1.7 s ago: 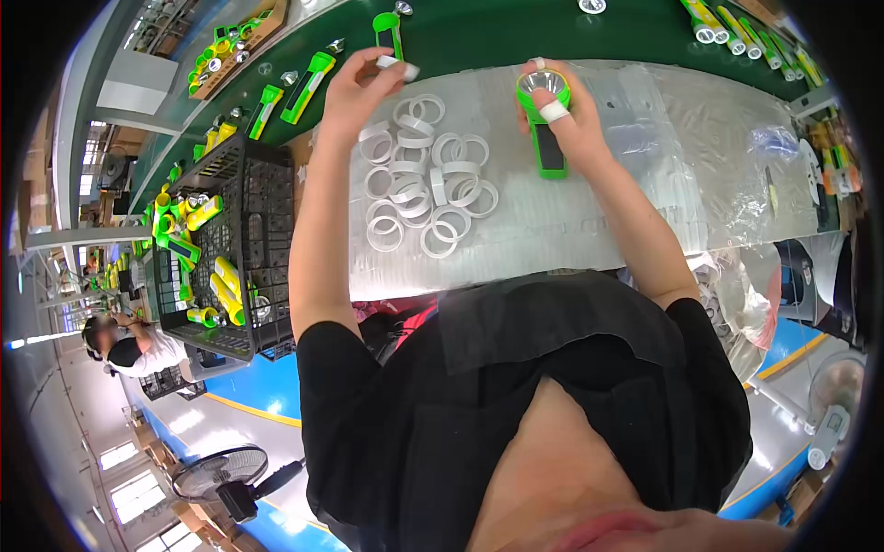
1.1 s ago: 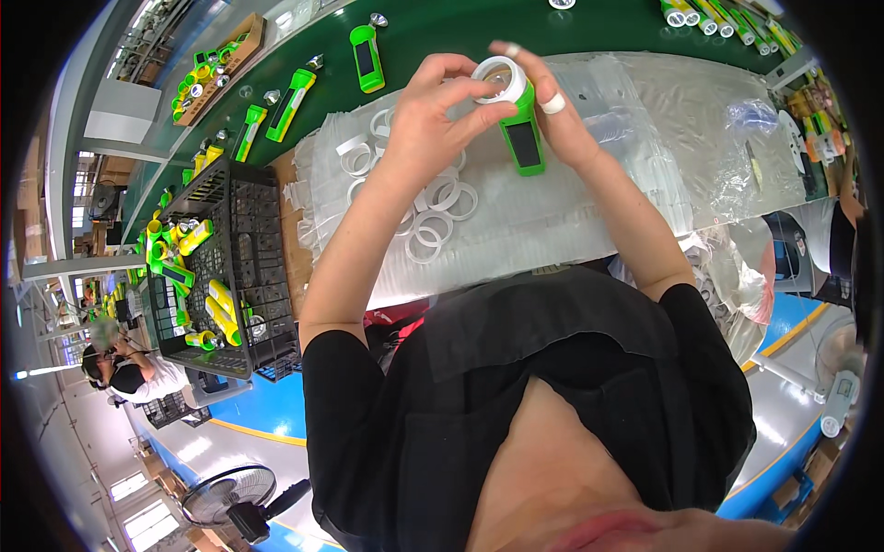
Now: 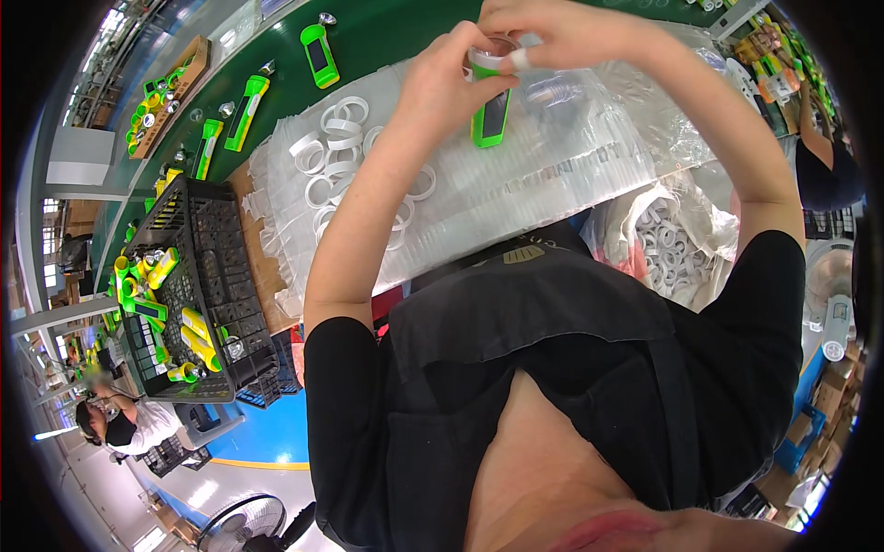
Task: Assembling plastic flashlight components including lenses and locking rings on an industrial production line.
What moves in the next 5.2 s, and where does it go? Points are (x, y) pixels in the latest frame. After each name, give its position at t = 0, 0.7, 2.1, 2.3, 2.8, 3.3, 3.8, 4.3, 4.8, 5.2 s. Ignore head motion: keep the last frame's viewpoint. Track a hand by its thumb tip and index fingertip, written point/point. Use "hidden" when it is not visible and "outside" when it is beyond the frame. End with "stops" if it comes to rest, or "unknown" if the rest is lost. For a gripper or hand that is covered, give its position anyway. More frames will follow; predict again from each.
green and yellow flashlight: (490, 102) (512, 121) hidden hidden hidden hidden hidden hidden hidden hidden
white locking ring: (493, 52) (560, 55) hidden hidden hidden hidden hidden hidden hidden hidden
green and yellow flashlight: (319, 57) (319, 57) (516, 172) (521, 182) (579, 154) (583, 155) (513, 165) (472, 110) (473, 110) (480, 108)
white locking ring: hidden hidden hidden hidden hidden hidden hidden hidden (432, 57) (458, 67)
left hand: (513, 79)/(485, 51) (514, 146)/(524, 68) (488, 89)/(500, 76) (481, 97)/(496, 98) (549, 88)/(539, 66) (537, 101)/(543, 70) (476, 118)/(499, 100) (418, 139)/(409, 115) (441, 85)/(428, 62) (467, 99)/(463, 68)
right hand: (516, 98)/(493, 38) (559, 76)/(520, 20) (499, 159)/(467, 128) (496, 159)/(470, 140) (583, 100)/(557, 91) (570, 105)/(545, 98) (486, 110)/(464, 115) (449, 85)/(439, 64) (446, 83)/(437, 61) (476, 78)/(460, 37)

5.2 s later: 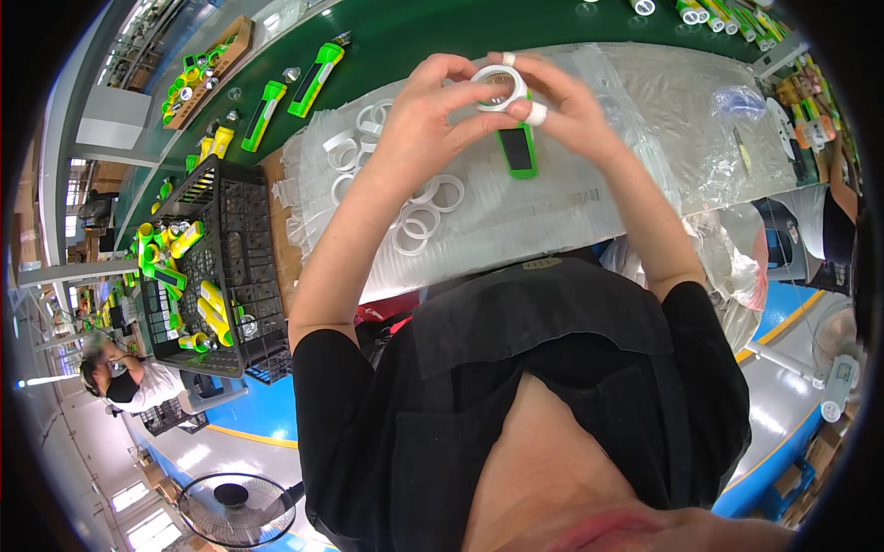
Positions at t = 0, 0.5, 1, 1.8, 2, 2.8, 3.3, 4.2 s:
green and yellow flashlight: (514, 134) (529, 137) (536, 138) (532, 139) (546, 135) outside (492, 0) (426, 29)
white locking ring: (497, 88) (538, 90) (553, 82) (544, 85) (531, 51) outside (515, 13) (407, 57)
pair of yellow flashlights: (214, 313) (214, 313) (214, 313) (214, 313) (214, 313) (208, 289) (205, 279) (300, 215)
left hand: (502, 123)/(501, 90) (547, 128)/(536, 91) (559, 125)/(549, 90) (554, 123)/(542, 88) (575, 125)/(572, 81) (212, 164)/(187, 168) (216, 274)/(200, 283) (184, 228)/(175, 223)
right hand: (513, 102)/(502, 57) (557, 102)/(535, 74) (546, 106)/(566, 76) (545, 104)/(557, 68) (566, 89)/(564, 72) outside (502, 5)/outside (500, 47)/(496, 24)

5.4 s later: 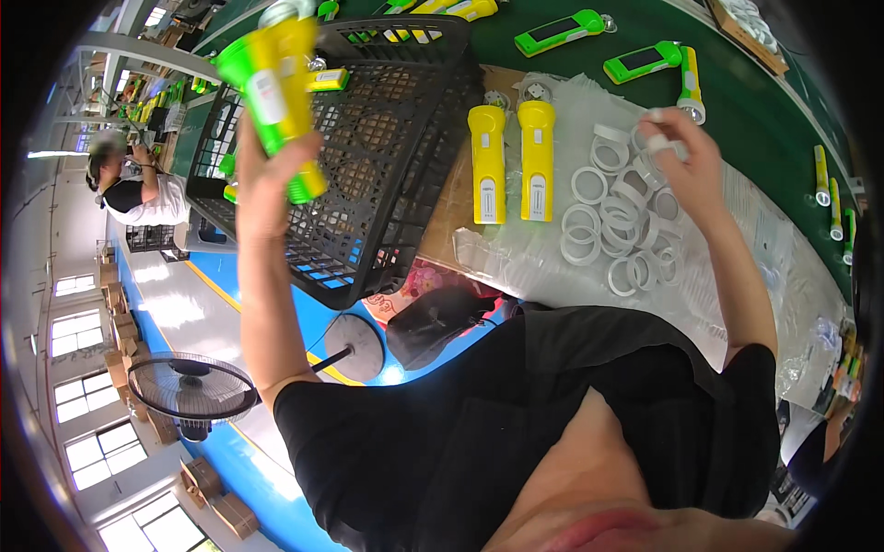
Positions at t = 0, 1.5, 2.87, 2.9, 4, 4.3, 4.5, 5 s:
bunch of green and yellow flashlights: (279, 108) (502, 142) stops
green and yellow flashlight: hidden (263, 108) (451, 67) (476, 62) (726, 353) (722, 353) (727, 353) (743, 365)
green and yellow flashlight: hidden (286, 112) (451, 142) (469, 149) (471, 157) stops
left hand: (315, 139)/(284, 91) (270, 92)/(256, 80) (508, 67)/(451, 12) (530, 60)/outside (762, 294)/(767, 288) (757, 296)/(759, 297) (761, 318)/(762, 320) (755, 289)/(770, 263)
right hand: (644, 129)/(643, 114) (553, 166)/(560, 170) (706, 276)/(692, 269) (711, 274)/(695, 265) (733, 335)/(724, 300) (730, 335)/(725, 297) (746, 325)/(737, 295) (770, 344)/(766, 318)

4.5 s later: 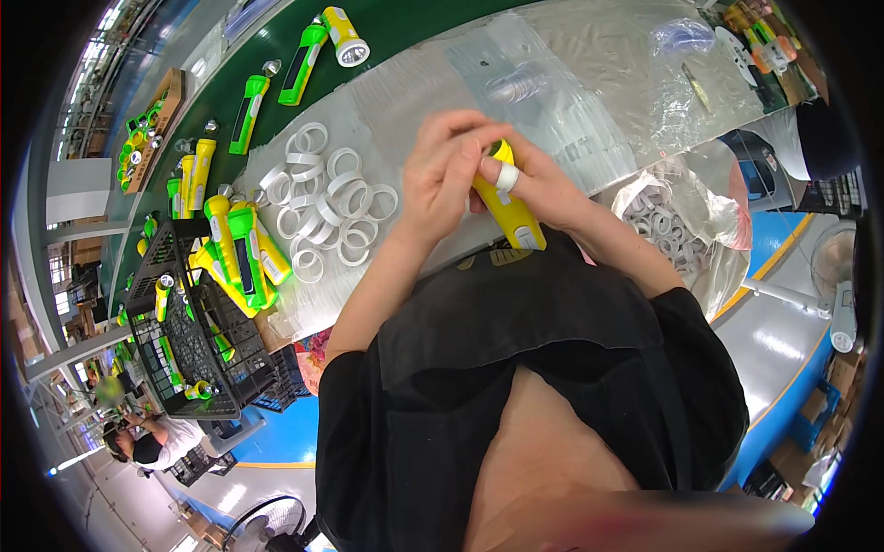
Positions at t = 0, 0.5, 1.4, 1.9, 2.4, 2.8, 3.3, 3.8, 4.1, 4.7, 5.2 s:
green and yellow flashlight: (508, 200) (573, 181) (520, 187) (467, 215) (442, 201) (407, 141) (400, 138) (400, 141) (413, 142) (429, 142) (430, 141)
white locking ring: hidden hidden hidden hidden hidden hidden (305, 103) (359, 112) (400, 96) (419, 77) (417, 76)
left hand: (469, 142)/(500, 133) (542, 102)/(535, 65) (479, 159)/(488, 119) (424, 181)/(444, 147) (398, 178)/(420, 129) (343, 103)/(316, 71) (320, 120)/(306, 102) (381, 144)/(367, 113) (420, 135)/(401, 98) (440, 111)/(416, 85) (442, 109)/(420, 82)
right hand: (477, 163)/(462, 146) (575, 130)/(551, 115) (494, 151)/(476, 131) (428, 181)/(416, 170) (409, 182)/(392, 156) (377, 121)/(364, 101) (366, 121)/(359, 99) (379, 114)/(356, 74) (408, 110)/(393, 73) (414, 103)/(435, 57) (416, 102)/(451, 51)

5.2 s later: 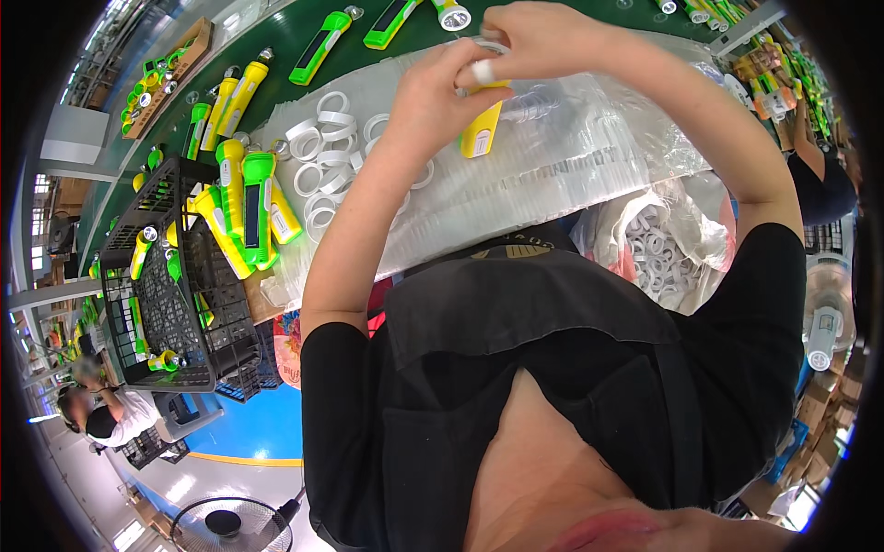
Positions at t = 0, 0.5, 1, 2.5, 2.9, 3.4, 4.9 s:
green and yellow flashlight: (483, 116) (486, 109) (486, 16) hidden hidden hidden hidden
white locking ring: (486, 55) (504, 63) outside hidden hidden hidden outside
green and yellow flashlight: (391, 21) (391, 21) (391, 21) (544, 183) (581, 162) (552, 167) (481, 91)
left hand: (502, 89)/(490, 60) (511, 103)/(493, 35) (481, 24)/outside (531, 132)/(546, 102) (514, 123)/(502, 89) (511, 135)/(525, 107) (457, 91)/(456, 59)
right hand: (483, 76)/(516, 43) (501, 74)/(507, 48) outside (519, 134)/(497, 123) (576, 117)/(546, 107) (522, 136)/(499, 126) (463, 64)/(453, 24)

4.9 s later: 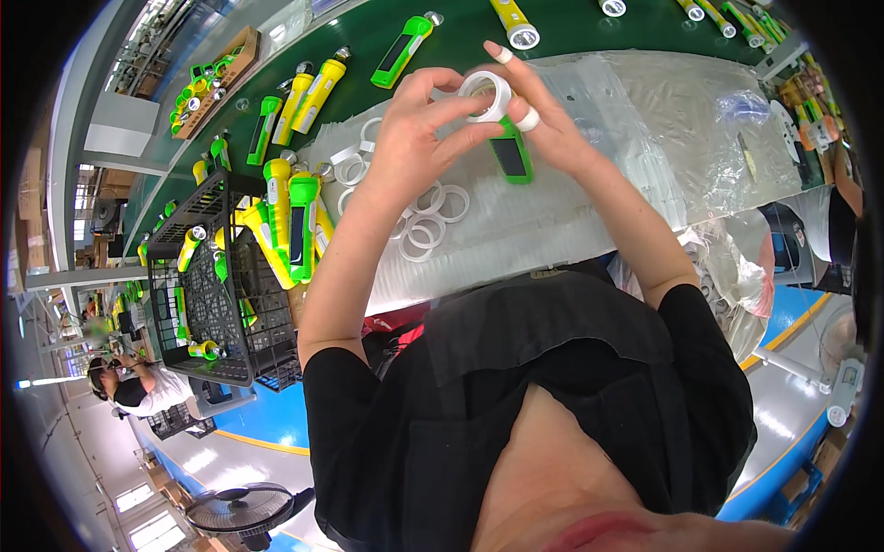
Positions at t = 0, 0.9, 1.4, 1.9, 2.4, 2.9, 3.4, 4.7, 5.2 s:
green and yellow flashlight: (508, 141) (529, 142) (530, 139) (572, 77) outside (598, 7) stops
white locking ring: (483, 98) (530, 88) (534, 80) (610, 69) (604, 10) stops
green and yellow flashlight: (401, 51) (401, 51) (401, 51) (401, 51) (433, 31) (550, 138) (545, 235) (523, 220) (508, 200)
left hand: (489, 133)/(487, 100) (548, 117)/(529, 86) (546, 117)/(533, 82) (566, 122)/(570, 90) (442, 53)/(423, 25) (494, 79)/(489, 73) (508, 146)/(541, 160) (499, 168)/(526, 144) (480, 163)/(502, 127)
right hand: (495, 104)/(486, 60) (536, 99)/(547, 71) (528, 96)/(542, 70) (600, 54)/(591, 41) outside (543, 105)/(523, 94) (526, 188)/(506, 176) (507, 165)/(492, 157) (488, 165)/(470, 141)

